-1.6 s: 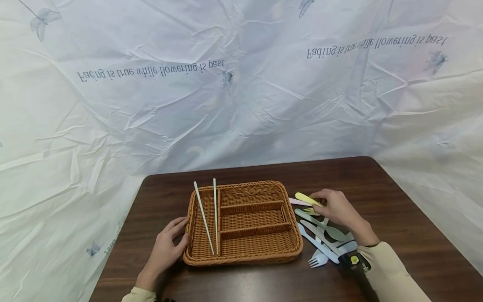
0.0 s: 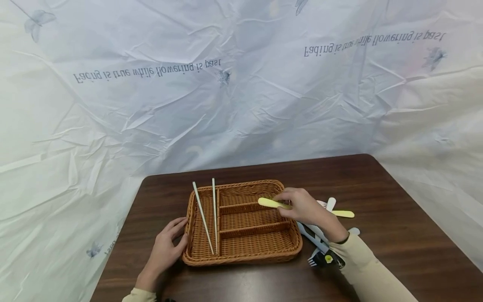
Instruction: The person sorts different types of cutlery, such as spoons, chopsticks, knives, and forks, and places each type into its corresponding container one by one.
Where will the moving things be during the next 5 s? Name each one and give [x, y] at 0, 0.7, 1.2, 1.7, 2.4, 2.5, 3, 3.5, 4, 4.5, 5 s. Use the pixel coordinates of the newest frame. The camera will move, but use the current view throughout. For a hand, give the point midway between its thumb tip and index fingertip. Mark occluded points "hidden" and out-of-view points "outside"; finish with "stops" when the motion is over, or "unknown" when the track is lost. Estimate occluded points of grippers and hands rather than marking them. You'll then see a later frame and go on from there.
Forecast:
yellow plastic spoon: [281, 206] [271, 214] [267, 219] [263, 250] stops
right hand: [277, 207] [266, 216] [261, 222] [260, 227] [261, 223] [262, 222] [270, 216] [280, 209] [290, 204] [299, 205] [307, 205]

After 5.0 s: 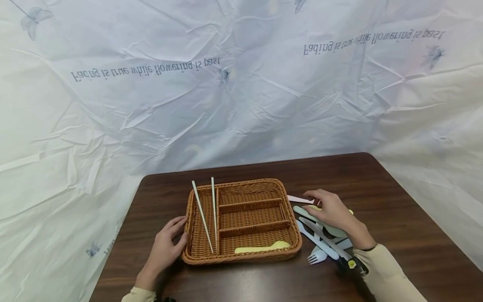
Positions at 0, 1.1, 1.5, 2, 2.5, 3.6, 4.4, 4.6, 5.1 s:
pale green plastic spoon: [317, 221] [309, 215] [308, 215] [309, 215] [310, 213] [307, 202] [289, 197] [284, 196] [274, 200]
right hand: [306, 204] [310, 215] [310, 216] [310, 216] [312, 214] [307, 203] [285, 198] [279, 198] [270, 202]

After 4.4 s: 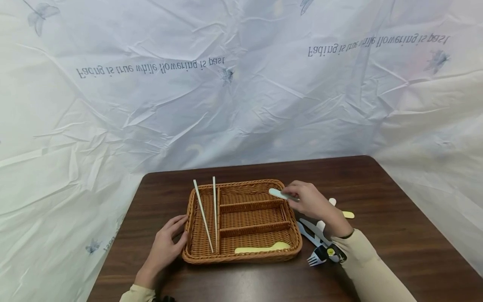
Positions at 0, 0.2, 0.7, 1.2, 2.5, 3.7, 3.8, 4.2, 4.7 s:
pale green plastic spoon: [291, 198] [285, 197] [275, 201] [269, 206] [261, 240] stops
right hand: [286, 199] [280, 199] [271, 203] [264, 208] [256, 221] [272, 214] [274, 214] [283, 213] [291, 214]

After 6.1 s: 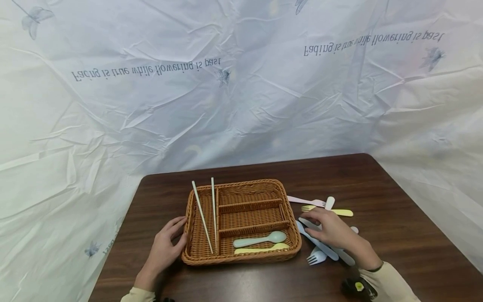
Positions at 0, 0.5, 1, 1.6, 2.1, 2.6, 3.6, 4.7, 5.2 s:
light blue plastic spoon: [316, 242] [316, 242] [313, 239] [313, 239] [313, 238] [313, 238] [313, 231] [313, 219] [308, 216]
right hand: [305, 227] [306, 229] [305, 231] [304, 232] [304, 232] [304, 231] [308, 228] [311, 217] [303, 214]

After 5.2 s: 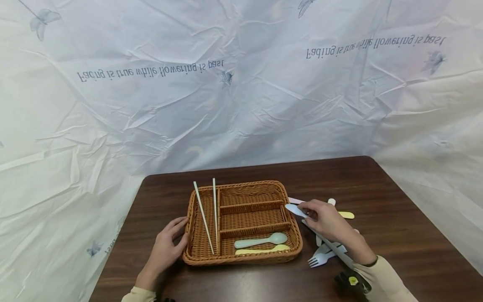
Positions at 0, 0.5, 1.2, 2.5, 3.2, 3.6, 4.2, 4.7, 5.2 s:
light blue plastic spoon: [309, 217] [301, 217] [291, 219] [268, 229] [262, 247] stops
right hand: [304, 216] [296, 216] [285, 218] [260, 231] [260, 229] [264, 225] [276, 214] [291, 202] [300, 197]

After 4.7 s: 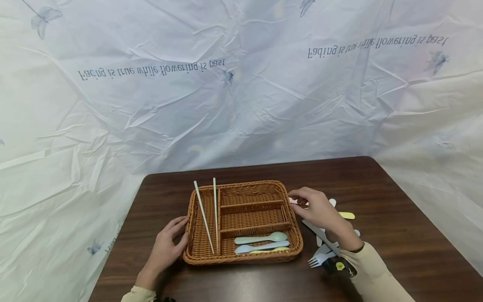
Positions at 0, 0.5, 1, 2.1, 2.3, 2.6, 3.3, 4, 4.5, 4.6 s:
pink plastic fork: [296, 201] [296, 201] [296, 201] [304, 204] [303, 204] [304, 204] [307, 205] [309, 199] [307, 194] [306, 194]
right hand: [292, 202] [300, 197] [305, 197] [306, 206] [306, 206] [307, 207] [311, 208] [314, 201] [311, 196] [310, 196]

